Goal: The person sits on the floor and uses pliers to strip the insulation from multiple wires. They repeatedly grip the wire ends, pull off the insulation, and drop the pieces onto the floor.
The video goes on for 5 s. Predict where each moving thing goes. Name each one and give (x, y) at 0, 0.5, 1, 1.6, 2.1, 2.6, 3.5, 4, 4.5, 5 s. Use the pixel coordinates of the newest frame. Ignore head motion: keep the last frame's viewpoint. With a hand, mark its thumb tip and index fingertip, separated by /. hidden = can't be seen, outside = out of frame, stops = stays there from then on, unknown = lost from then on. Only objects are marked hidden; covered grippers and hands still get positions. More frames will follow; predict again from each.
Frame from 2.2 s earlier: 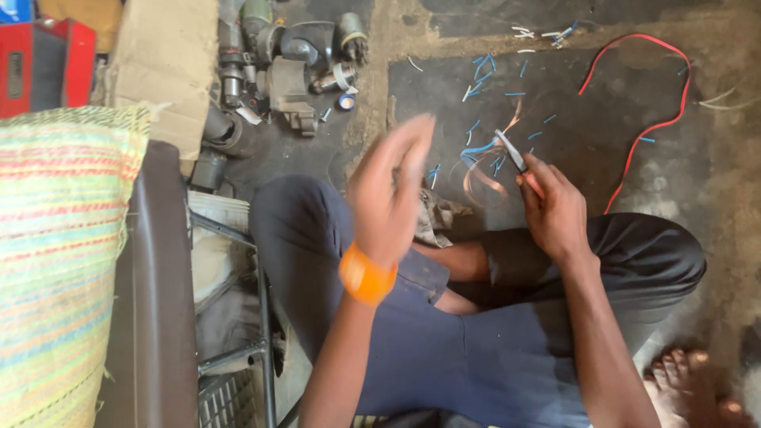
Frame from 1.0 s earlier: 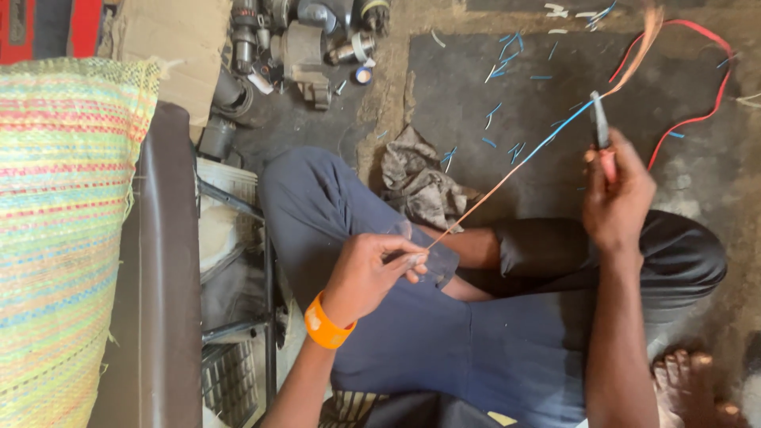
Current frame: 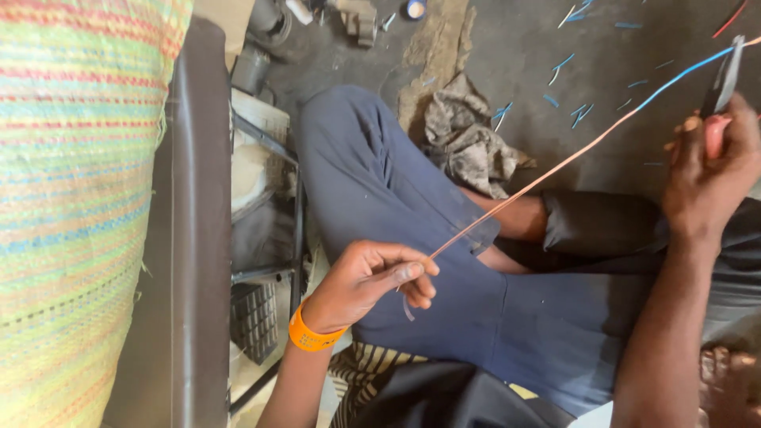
red-handled needle-nose pliers: (718, 109) (717, 103) (668, 111) (667, 108) (666, 116) (664, 124) (755, 90) (742, 96) (729, 102) (716, 108)
blue insulated copper wire: (678, 78) (669, 70) (633, 80) (624, 78) (678, 123) (610, 107) (714, 57) (715, 67) (716, 65) (688, 58)
left hand: (416, 267)/(433, 272) (424, 278)/(445, 270) (438, 268)/(450, 270) (436, 270)/(434, 268) (341, 244)/(355, 237) (536, 152)/(535, 130) (445, 217)/(459, 227) (430, 213)/(447, 222) (418, 223)/(434, 229) (347, 114)/(346, 100)
right hand: (694, 122)/(709, 95) (692, 121)/(714, 95) (649, 127)/(653, 104) (649, 123)/(652, 100) (696, 126)/(693, 119) (651, 137)/(664, 114) (725, 110)/(744, 91) (743, 115)/(719, 124) (744, 112)/(721, 119) (718, 126)/(708, 142)

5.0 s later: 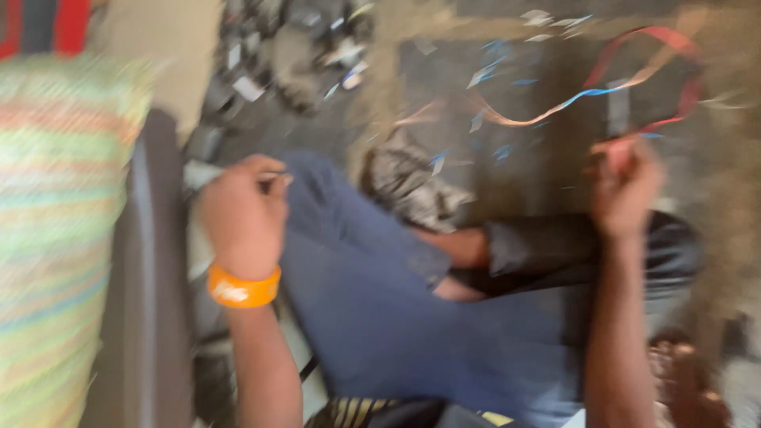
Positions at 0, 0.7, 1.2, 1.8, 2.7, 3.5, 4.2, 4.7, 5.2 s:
red-handled needle-nose pliers: (618, 133) (530, 164) (524, 168) (524, 160) (519, 160) (520, 162) (519, 162) (524, 161) (500, 169)
blue insulated copper wire: (589, 94) (515, 127) (521, 147) (529, 147) (525, 146) (522, 147) (521, 149) (528, 146) (513, 152)
left hand: (294, 169)/(293, 156) (507, 133)/(511, 137) (517, 145)/(510, 144) (515, 147)/(514, 146) (511, 156)/(507, 155) (508, 151)/(507, 162) (513, 154)/(508, 154) (511, 156)/(513, 167) (508, 119)/(514, 115)
right hand: (622, 148)/(618, 162) (522, 175)/(530, 152) (513, 185)/(520, 152) (514, 173)/(512, 170) (512, 177)/(511, 183) (512, 175)/(511, 177) (510, 180)/(512, 182) (517, 174)/(518, 177) (496, 183)/(492, 187)

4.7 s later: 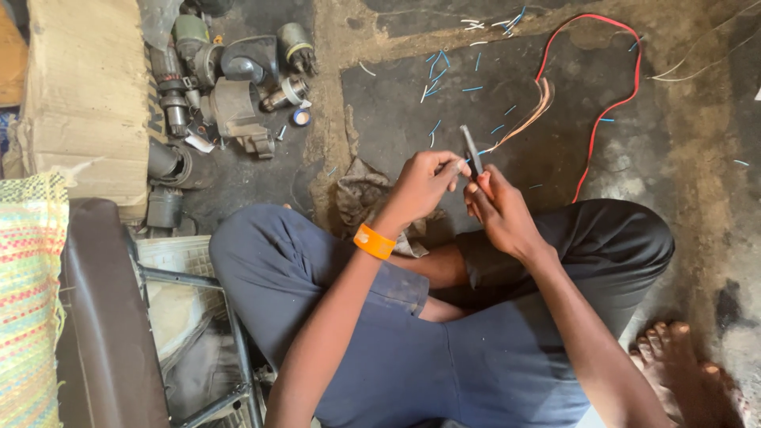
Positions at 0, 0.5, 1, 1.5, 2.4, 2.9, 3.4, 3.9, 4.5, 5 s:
red-handled needle-nose pliers: (477, 169) (457, 178) (501, 146) (577, 139) (476, 161) (457, 173) (452, 172) (462, 177) (467, 177) (502, 163)
blue insulated copper wire: (477, 153) (465, 161) (488, 131) (531, 123) (483, 146) (452, 134) (451, 159) (450, 175) (450, 172) (437, 173)
left hand: (462, 167)/(467, 177) (450, 132)/(457, 126) (462, 146)/(469, 158) (342, 156)/(347, 159) (447, 143)/(464, 155) (453, 155)/(455, 121) (442, 167)/(439, 162) (453, 176)/(445, 172) (457, 176)/(430, 185) (449, 176)/(417, 189)
right hand: (472, 183)/(474, 185) (456, 193)/(454, 196) (491, 160)/(484, 166) (559, 150)/(547, 148) (469, 181)/(471, 184) (449, 177)/(442, 186) (450, 183)/(453, 184) (462, 188)/(462, 192) (462, 188)/(464, 198) (491, 172)/(486, 175)

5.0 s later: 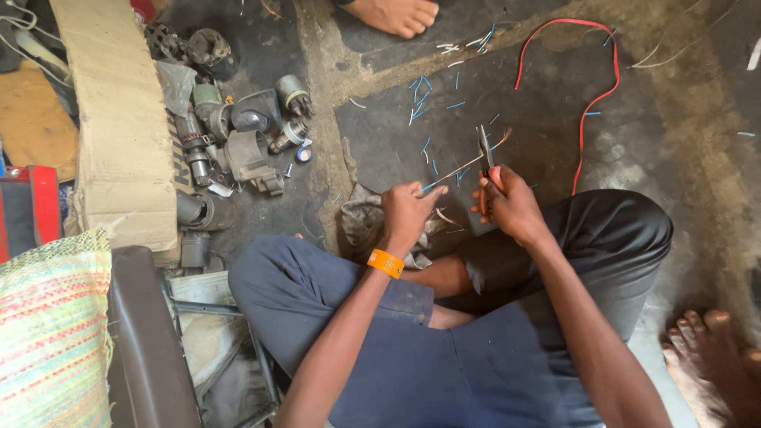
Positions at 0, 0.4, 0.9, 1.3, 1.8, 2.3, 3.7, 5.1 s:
red-handled needle-nose pliers: (491, 168) (490, 166) (486, 162) (588, 131) (507, 153) (447, 210) (581, 154) hidden
blue insulated copper wire: (432, 185) (411, 194) (397, 201) (380, 217) (394, 207) (394, 198) (575, 81) (469, 157)
left hand: (443, 187)/(414, 203) (419, 194)/(401, 210) (390, 207)/(390, 212) (387, 221)/(388, 227) (403, 215)/(390, 220) (405, 214)/(401, 209) (280, 303)/(227, 297) (419, 195)/(420, 185)
right hand: (482, 178)/(479, 182) (481, 180)/(478, 176) (481, 183)/(480, 157) (559, 131)/(558, 134) (508, 160)/(496, 162) (453, 221)/(445, 221) (577, 156)/(567, 150) (548, 293)/(553, 262)

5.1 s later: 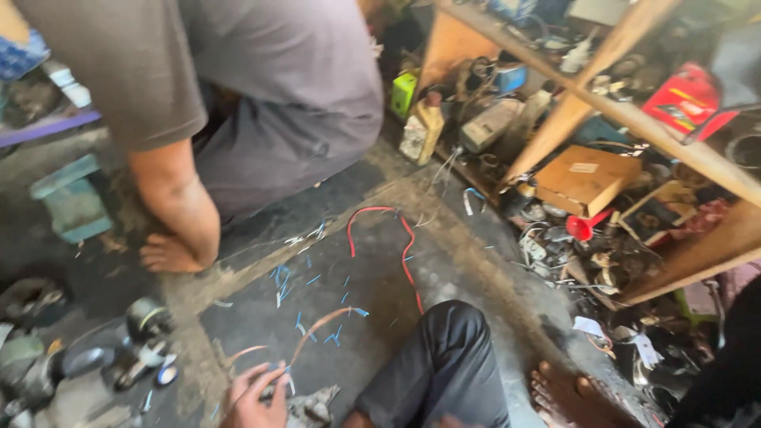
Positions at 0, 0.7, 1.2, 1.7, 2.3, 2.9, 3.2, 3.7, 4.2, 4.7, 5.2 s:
red-handled needle-nose pliers: hidden hidden hidden outside outside (371, 357) (384, 311) (344, 367) (332, 348) (361, 291) (325, 314)
blue insulated copper wire: (315, 326) (260, 351) (277, 353) (264, 344) (254, 331) (250, 347) (238, 344) (260, 339) (258, 346) (267, 352) (244, 369)
left hand: (281, 381)/(278, 371) (262, 371)/(252, 360) (263, 360)/(262, 358) (256, 357)/(259, 359) (245, 352)/(254, 349) (234, 350)/(246, 343) (238, 351)/(249, 349) (261, 352)/(262, 352) (261, 358)/(273, 361) (262, 361)/(268, 372) (240, 356)/(250, 354)
right hand: (422, 417)/(414, 386) (424, 326)/(461, 298) (425, 322)/(435, 307) outside/(456, 396) outside (366, 390)/(353, 388) (371, 335)/(359, 336) (347, 378)/(342, 384) (340, 359)/(331, 361) (358, 300)/(332, 297) (316, 320)/(311, 317)

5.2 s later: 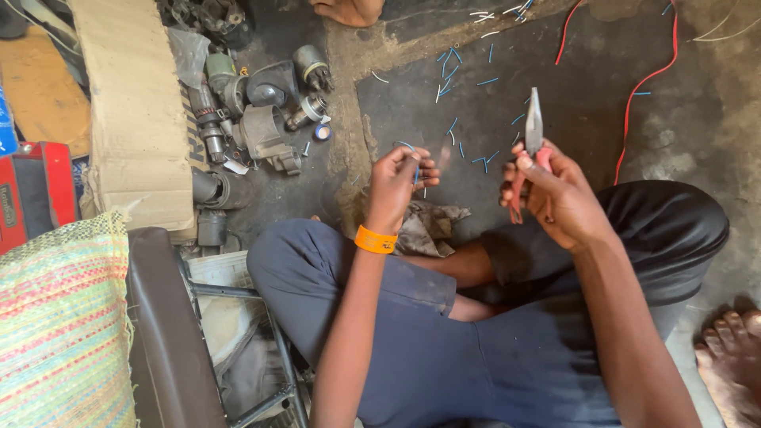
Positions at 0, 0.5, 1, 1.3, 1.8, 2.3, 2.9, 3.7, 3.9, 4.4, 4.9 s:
red-handled needle-nose pliers: (531, 152) (490, 189) (488, 181) (483, 182) (479, 180) (477, 181) (479, 189) (479, 180) stops
blue insulated copper wire: (416, 169) (443, 151) (463, 164) (460, 171) (462, 173) stops
left hand: (417, 155)/(427, 157) (434, 165)/(438, 171) (450, 173)/(455, 187) (454, 170)/(462, 178) (463, 177)/(466, 179) (464, 178)/(462, 183) (462, 181)/(459, 181) (466, 176)/(468, 174) (463, 176)/(465, 173) (460, 176)/(460, 171) (460, 176)/(457, 175)
right hand: (520, 159)/(513, 150) (494, 198)/(482, 205) (485, 192)/(479, 195) (478, 195)/(479, 197) (474, 197)/(465, 189) (469, 199)/(465, 174) (459, 205)/(479, 210) (468, 201)/(478, 192) (466, 200)/(480, 195) (464, 198)/(478, 205) (466, 196)/(465, 192)

